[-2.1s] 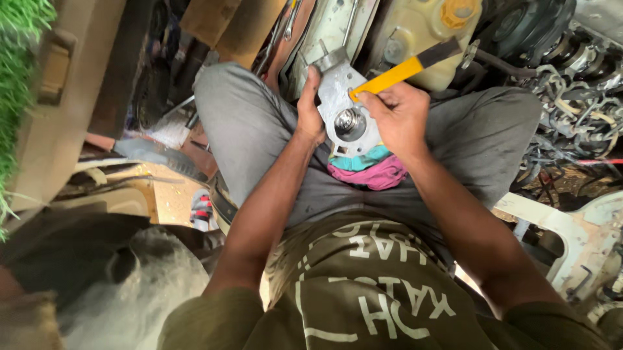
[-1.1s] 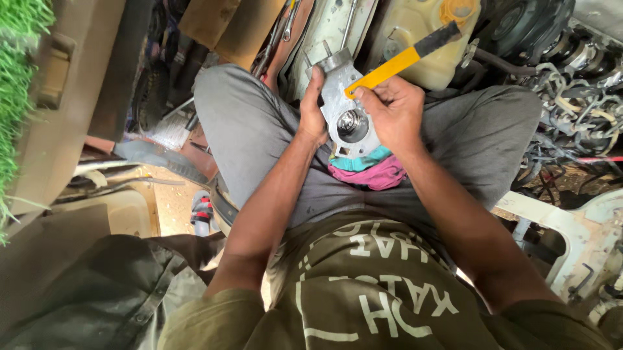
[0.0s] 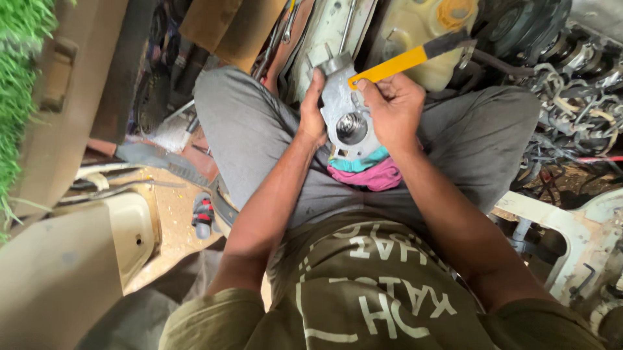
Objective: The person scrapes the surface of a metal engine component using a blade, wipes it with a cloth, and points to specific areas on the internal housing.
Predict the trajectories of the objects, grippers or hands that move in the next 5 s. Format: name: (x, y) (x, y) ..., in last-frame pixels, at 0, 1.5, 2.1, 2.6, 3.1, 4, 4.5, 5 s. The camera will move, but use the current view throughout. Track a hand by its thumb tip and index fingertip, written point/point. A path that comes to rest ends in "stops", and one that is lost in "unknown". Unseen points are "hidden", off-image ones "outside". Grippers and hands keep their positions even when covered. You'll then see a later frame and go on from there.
silver metal engine housing: (344, 105) (340, 95) (337, 96) (339, 97) (339, 94) (340, 95) (342, 96) (333, 91)
yellow and black hacksaw blade: (411, 58) (386, 72) (365, 85) (362, 94) (373, 99) (372, 103) (426, 90) (411, 104)
left hand: (315, 73)/(347, 72) (302, 69)/(337, 64) (302, 66)/(337, 62) (304, 66)/(339, 62) (299, 64)/(337, 61) (301, 64)/(338, 61) (292, 65)/(328, 58) (277, 70)/(302, 50)
right hand: (365, 83)/(367, 83) (349, 104)/(348, 98) (340, 124)/(337, 116) (339, 135)/(336, 128) (345, 135)/(341, 128) (343, 137)/(342, 130) (380, 121)/(380, 118) (370, 129)/(369, 128)

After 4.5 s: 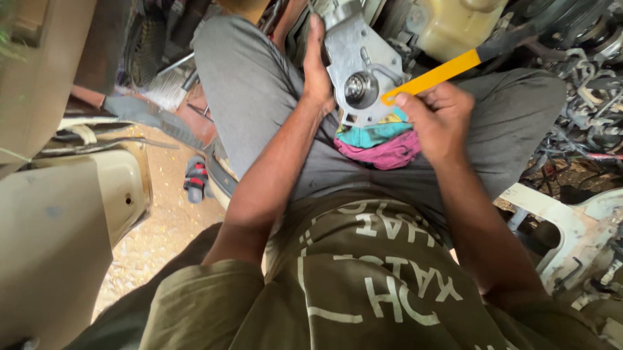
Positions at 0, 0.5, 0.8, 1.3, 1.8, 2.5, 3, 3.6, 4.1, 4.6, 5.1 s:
yellow and black hacksaw blade: (458, 65) (437, 80) (444, 81) (417, 85) (415, 80) (413, 79) (400, 93) (398, 114) (477, 65) (439, 49) (423, 61)
left hand: (309, 25)/(348, 21) (291, 30)/(320, 10) (288, 32)/(315, 11) (290, 29)/(319, 9) (302, 25)/(335, 13) (312, 25)/(352, 22) (312, 24)/(350, 18) (310, 21)/(346, 13) (304, 23)/(334, 9) (315, 23)/(350, 19) (323, 20)/(363, 24)
right hand: (401, 97)/(401, 93) (388, 106)/(387, 104) (393, 104)/(393, 100) (375, 112)/(375, 106) (376, 112)/(374, 104) (375, 114)/(372, 109) (368, 123)/(369, 119) (368, 137)/(370, 131) (420, 85)/(421, 81) (397, 85)/(398, 80) (389, 103)/(388, 95)

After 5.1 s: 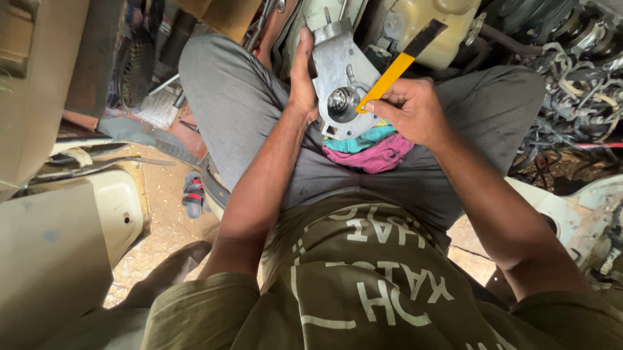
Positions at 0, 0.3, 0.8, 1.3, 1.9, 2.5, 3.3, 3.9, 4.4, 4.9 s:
silver metal engine housing: (343, 79) (343, 79) (342, 75) (341, 71) (340, 70) (334, 67) (341, 81) stops
yellow and black hacksaw blade: (401, 64) (421, 52) (419, 67) (409, 83) (401, 88) (399, 93) (392, 42) (384, 54) (391, 55) (402, 57)
left hand: (300, 31)/(341, 31) (302, 34)/(342, 34) (298, 34)/(340, 34) (291, 33)/(323, 25) (291, 31)/(325, 21) (277, 37)/(311, 19) (301, 31)/(339, 32) (306, 32)/(344, 35) (308, 32)/(345, 34) (308, 34)/(346, 40)
right hand: (371, 107)/(369, 99) (381, 90)/(378, 86) (375, 104)/(375, 100) (367, 111)/(366, 109) (363, 118)/(360, 112) (360, 123)/(361, 117) (370, 89)/(366, 80) (368, 101)/(362, 93) (372, 101)/(369, 94) (371, 104)/(374, 92)

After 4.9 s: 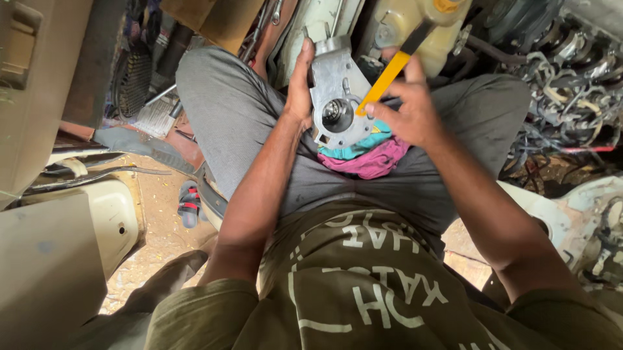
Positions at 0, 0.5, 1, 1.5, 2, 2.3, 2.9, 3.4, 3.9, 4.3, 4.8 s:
silver metal engine housing: (340, 93) (340, 90) (338, 92) (334, 90) (337, 89) (338, 87) (335, 80) (338, 82) (330, 75) stops
yellow and black hacksaw blade: (396, 65) (434, 70) (406, 36) (386, 46) (396, 51) (409, 48) (384, 64) (409, 62) outside (444, 5) (449, 14)
pink, teal and yellow cloth: (364, 154) (364, 154) (364, 154) (364, 154) (364, 154) (364, 154) (364, 154) (364, 154) (364, 154) (364, 154) (377, 146)
left hand: (305, 44)/(342, 50) (298, 48)/(332, 47) (301, 52)/(336, 53) (297, 51)/(332, 49) (295, 49)/(327, 45) (294, 50)/(326, 45) (292, 49)/(326, 44) (291, 48)/(321, 38) (267, 45)/(289, 29) (262, 51)/(284, 26) (259, 55)/(278, 31)
right hand: (367, 110)/(370, 98) (383, 96)/(393, 81) (351, 63)/(350, 61) (342, 78)/(342, 80) (350, 84)/(349, 78) (356, 77)/(355, 76) (340, 93)/(338, 89) (361, 96)/(358, 89) (446, 26)/(449, 22) (457, 27)/(459, 21) (402, 144)/(405, 129)

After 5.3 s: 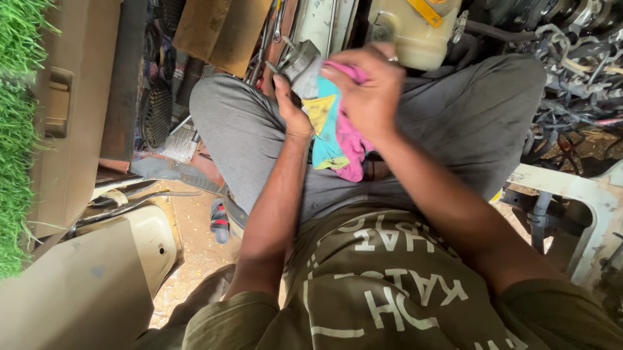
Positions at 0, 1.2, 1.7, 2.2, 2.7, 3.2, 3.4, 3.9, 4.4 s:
silver metal engine housing: (310, 80) (316, 87) (315, 80) (313, 88) (314, 96) (333, 102) (346, 107) (343, 110) (328, 112)
pink, teal and yellow cloth: (339, 124) (358, 138) (326, 150) (350, 150) (370, 155) (384, 155) (394, 160) stops
left hand: (275, 77)/(297, 58) (261, 75)/(279, 51) (258, 80)/(271, 55) (246, 83)/(268, 56) (251, 69)/(276, 47) (284, 63)/(303, 43) (288, 62)/(317, 41) (245, 72)/(275, 34) (237, 91)/(350, 90)
right hand: (326, 72)/(330, 61) (366, 106)/(364, 89) (330, 134)/(326, 124) (328, 180)/(323, 170) (390, 127)/(389, 130) (387, 131)/(382, 129) (393, 134)/(389, 132) (375, 159)/(374, 141) (384, 150)/(372, 136)

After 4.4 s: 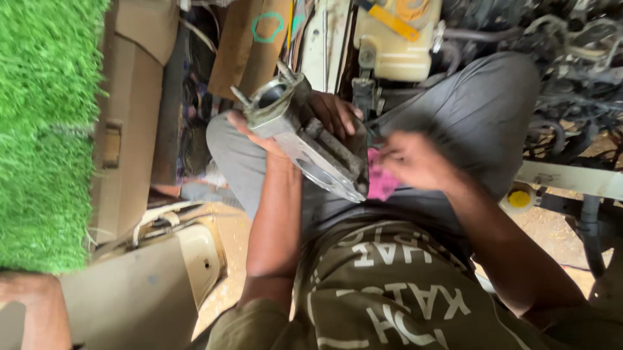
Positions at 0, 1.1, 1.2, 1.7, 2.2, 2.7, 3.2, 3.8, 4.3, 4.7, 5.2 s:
silver metal engine housing: (307, 136) (513, 92) (562, 80) (592, 49) (618, 40) (607, 48) (603, 50) (605, 73) (575, 85) hidden hidden
pink, teal and yellow cloth: (380, 175) (354, 173) (354, 173) (354, 173) (354, 173) (354, 173) (354, 173) (354, 173) (354, 173) (354, 173) (383, 171)
left hand: (228, 126)/(322, 115) (412, 117)/(399, 86) (399, 139)/(393, 120) (481, 178)/(455, 102) (495, 182)/(479, 112) (481, 168)/(453, 100) (489, 174)/(488, 119) (465, 154)/(452, 107) (430, 140)/(486, 86) (409, 152)/(409, 127) (377, 183)/(380, 174)
right hand: (377, 165)/(366, 152) (523, 48)/(465, 31) (569, 34)/(509, 12) (578, 39)/(518, 17) (571, 48)/(520, 23) (583, 43)/(537, 10) (565, 48)/(525, 13) (584, 38)/outside (542, 59)/(507, 20) unknown

